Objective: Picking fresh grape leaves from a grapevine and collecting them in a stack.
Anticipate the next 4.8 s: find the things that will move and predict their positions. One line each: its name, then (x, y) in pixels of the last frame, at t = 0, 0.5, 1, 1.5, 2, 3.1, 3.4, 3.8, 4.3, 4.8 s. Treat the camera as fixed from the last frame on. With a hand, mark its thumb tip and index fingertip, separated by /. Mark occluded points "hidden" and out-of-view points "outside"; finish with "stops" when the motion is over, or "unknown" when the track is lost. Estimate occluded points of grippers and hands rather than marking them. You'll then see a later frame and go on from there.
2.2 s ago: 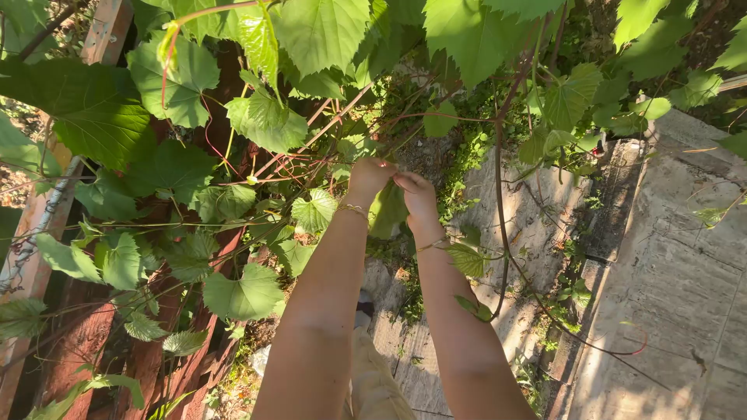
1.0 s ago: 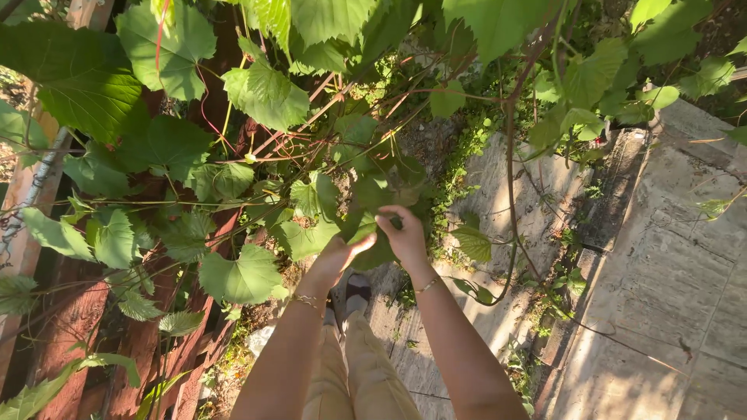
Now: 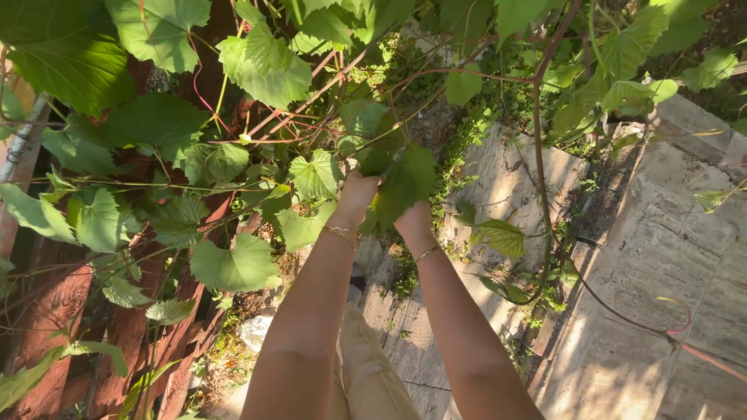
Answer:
stack of grape leaves: (376, 216) (376, 215) (335, 214) (317, 252) (305, 252) (313, 254) (316, 249) (318, 247) (319, 247) (285, 255)
dark green grape leaf: (409, 178) (409, 176) (403, 201) (320, 243) hidden hidden hidden hidden hidden hidden
green grape leaf: hidden hidden hidden (243, 207) (243, 207) (243, 207) (243, 207) (272, 191) (278, 211) (206, 287)
left hand: (382, 177)/(380, 172) (382, 170)/(377, 172) (308, 211)/(301, 211) (300, 237)/(313, 223) (304, 258)/(308, 239) (312, 241)/(312, 234) (304, 240)/(305, 238) (302, 236)/(304, 231) (306, 234)/(306, 232) (273, 239)/(278, 230)
right hand: (411, 188)/(402, 183) (413, 188)/(405, 181) (404, 237)/(388, 233) (319, 232)/(313, 224) (303, 244)/(297, 210) (312, 248)/(304, 216) (339, 145)/(337, 135) (332, 151)/(332, 148) (339, 155)/(332, 160) (325, 238)/(318, 217)

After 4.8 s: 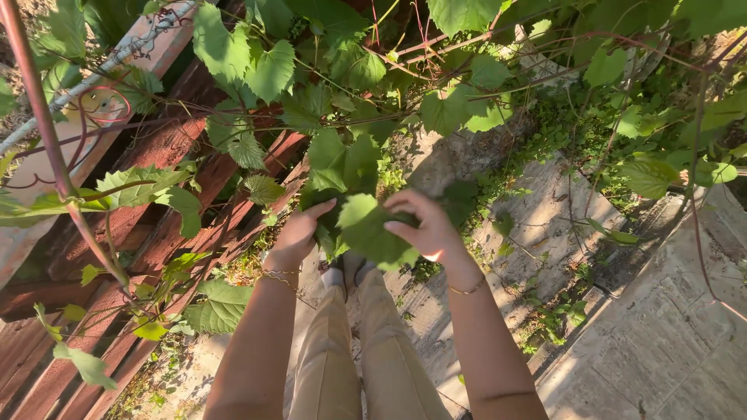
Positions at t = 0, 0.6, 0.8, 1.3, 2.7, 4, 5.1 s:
stack of grape leaves: (333, 222) (342, 237) (339, 240) (338, 241) (328, 211) (315, 200) (321, 200)
serrated green grape leaf: (342, 161) (342, 161) (342, 161) (312, 155) (350, 158) hidden hidden
broad green grape leaf: hidden hidden hidden hidden hidden (279, 90) (306, 94)
left hand: (330, 202)/(334, 195) (335, 217)/(336, 218) (334, 225)/(334, 226) (331, 229)/(329, 228) (309, 196)/(314, 192) (303, 186)/(306, 183) (308, 187)/(310, 183)
right hand: (391, 222)/(393, 200) (352, 191)/(356, 162) (351, 143)/(353, 137) (353, 148)/(351, 149) (410, 167)/(412, 142) (304, 99)/(291, 103) (330, 118)/(330, 117)

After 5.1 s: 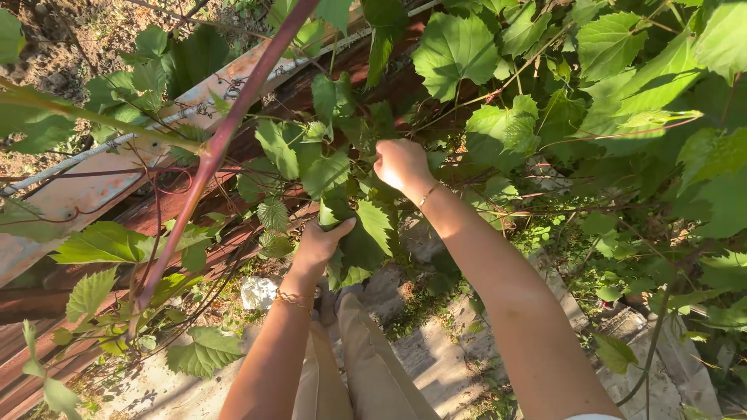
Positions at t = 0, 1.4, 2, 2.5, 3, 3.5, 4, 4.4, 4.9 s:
stack of grape leaves: (360, 236) (374, 222) (369, 202) (393, 213) (383, 207) (373, 204) (354, 204) (336, 191) (323, 203)
broad green grape leaf: (368, 134) (376, 138) (378, 152) (403, 219) hidden hidden hidden hidden hidden
left hand: (352, 221)/(352, 217) (372, 197)/(366, 188) (358, 195)/(347, 176) (371, 183)/(377, 179) (356, 174)/(375, 171) (334, 167)/(351, 174) (325, 181)/(347, 185) (309, 168)/(339, 166) (299, 188)/(334, 183)
right hand: (383, 160)/(383, 160) (384, 174)/(385, 176) (397, 144)/(385, 129) (406, 208)/(403, 180) (416, 167)/(435, 126) (436, 165)/(431, 134) (379, 171)/(399, 134) (358, 166)/(383, 127) (355, 176)/(403, 139)

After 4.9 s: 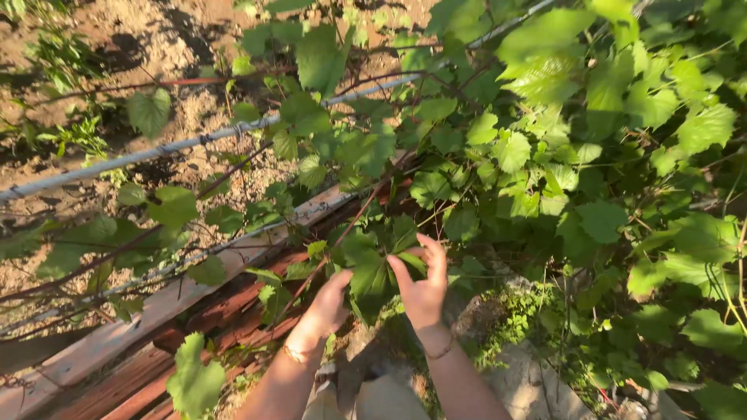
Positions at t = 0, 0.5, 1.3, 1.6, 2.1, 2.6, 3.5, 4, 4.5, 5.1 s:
stack of grape leaves: (371, 280) (375, 306) (297, 378) outside (202, 419) (204, 398) (209, 372) (266, 369) (247, 362) (223, 373)
light green lobed grape leaf: (195, 379) (195, 379) (195, 379) (195, 379) (213, 314) (212, 316) (239, 324) (127, 417) outside hidden
left hand: (354, 272)/(375, 268) (372, 295)/(380, 288) (279, 375)/(280, 368) outside/(179, 419) outside/(178, 412) (178, 396)/(179, 386) (183, 370)/(187, 361) (247, 341)/(258, 330) (239, 356)/(251, 339) (220, 355)/(245, 342)
right hand: (391, 260)/(418, 236) (386, 299)/(382, 281) (349, 360)/(355, 333) (366, 333)/(368, 323) (277, 310)/(271, 304) (269, 305)/(259, 304) (276, 308)/(274, 299) (264, 318)/(268, 307) (255, 346)/(252, 337) (227, 342)/(217, 347)

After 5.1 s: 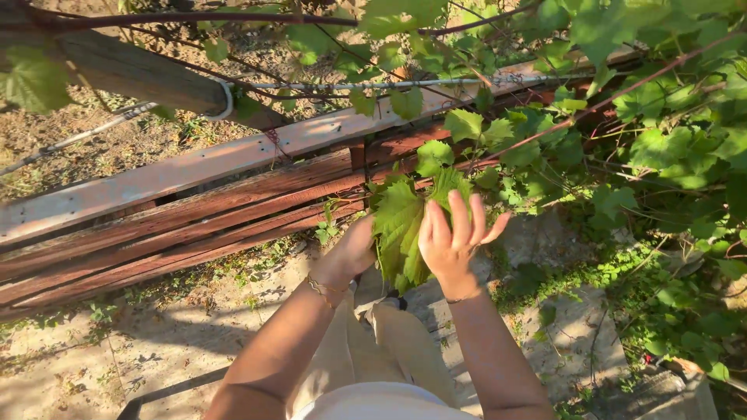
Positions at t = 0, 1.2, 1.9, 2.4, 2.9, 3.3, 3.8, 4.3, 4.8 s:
stack of grape leaves: (405, 228) (293, 285) (116, 270) (119, 219) (96, 168) (77, 178) (55, 203) outside (76, 205)
small green grape leaf: hidden (158, 86) (158, 86) (160, 82) (176, 68) (205, 93) (69, 218) hidden hidden
large green grape leaf: hidden (33, 69) (33, 69) (33, 69) (33, 69) (33, 69) (33, 69) (33, 69) (124, 95)
left hand: (393, 212)/(413, 210) (283, 277)/(276, 257) (84, 281)/(93, 267) (87, 222)/(92, 210) (58, 167)/(69, 157) (44, 167)/(58, 159) (62, 196)/(91, 179) (34, 198)/(58, 183) (43, 201)/(67, 201)
right hand: (433, 204)/(434, 203) (301, 287)/(276, 249) (135, 75)/(136, 33) (138, 24)/(161, 41) (181, 25)/(177, 27) (192, 33)/(188, 20) (49, 195)/(56, 168) outside outside

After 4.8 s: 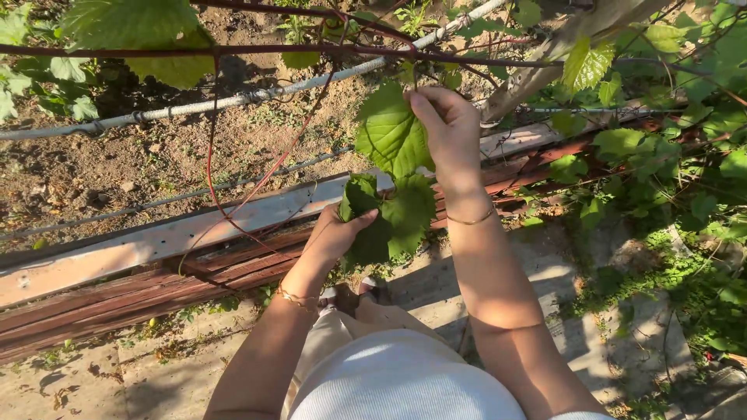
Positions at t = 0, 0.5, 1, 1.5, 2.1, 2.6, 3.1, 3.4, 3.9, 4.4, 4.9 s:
stack of grape leaves: (391, 217) (384, 215) (361, 211) (351, 193) (378, 189) (379, 186) (375, 187) (374, 190) (374, 187) (380, 200) (460, 252)
large green grape leaf: (394, 131) (409, 127) (382, 216) hidden hidden hidden hidden hidden hidden hidden hidden
round veined grape leaf: hidden hidden hidden hidden (327, 0) outside outside outside outside outside (476, 265)
left hand: (374, 213)/(377, 214) (369, 214)/(372, 209) (342, 194)/(352, 190) (359, 195)/(360, 180) (365, 178)/(361, 170) (365, 177)/(359, 181) (361, 173)/(358, 159) (361, 174)/(361, 166) (360, 171)/(360, 167) (369, 187)/(367, 181) (448, 228)/(456, 225)
right hand: (416, 100)/(410, 93) (429, 97)/(415, 96) (385, 197)/(378, 183) (359, 196)/(351, 158) (359, 10)/(369, 7) (372, 11)/(365, 2) outside/(364, 4) outside/(364, 3) outside/(371, 6) outside (499, 245)/(493, 238)

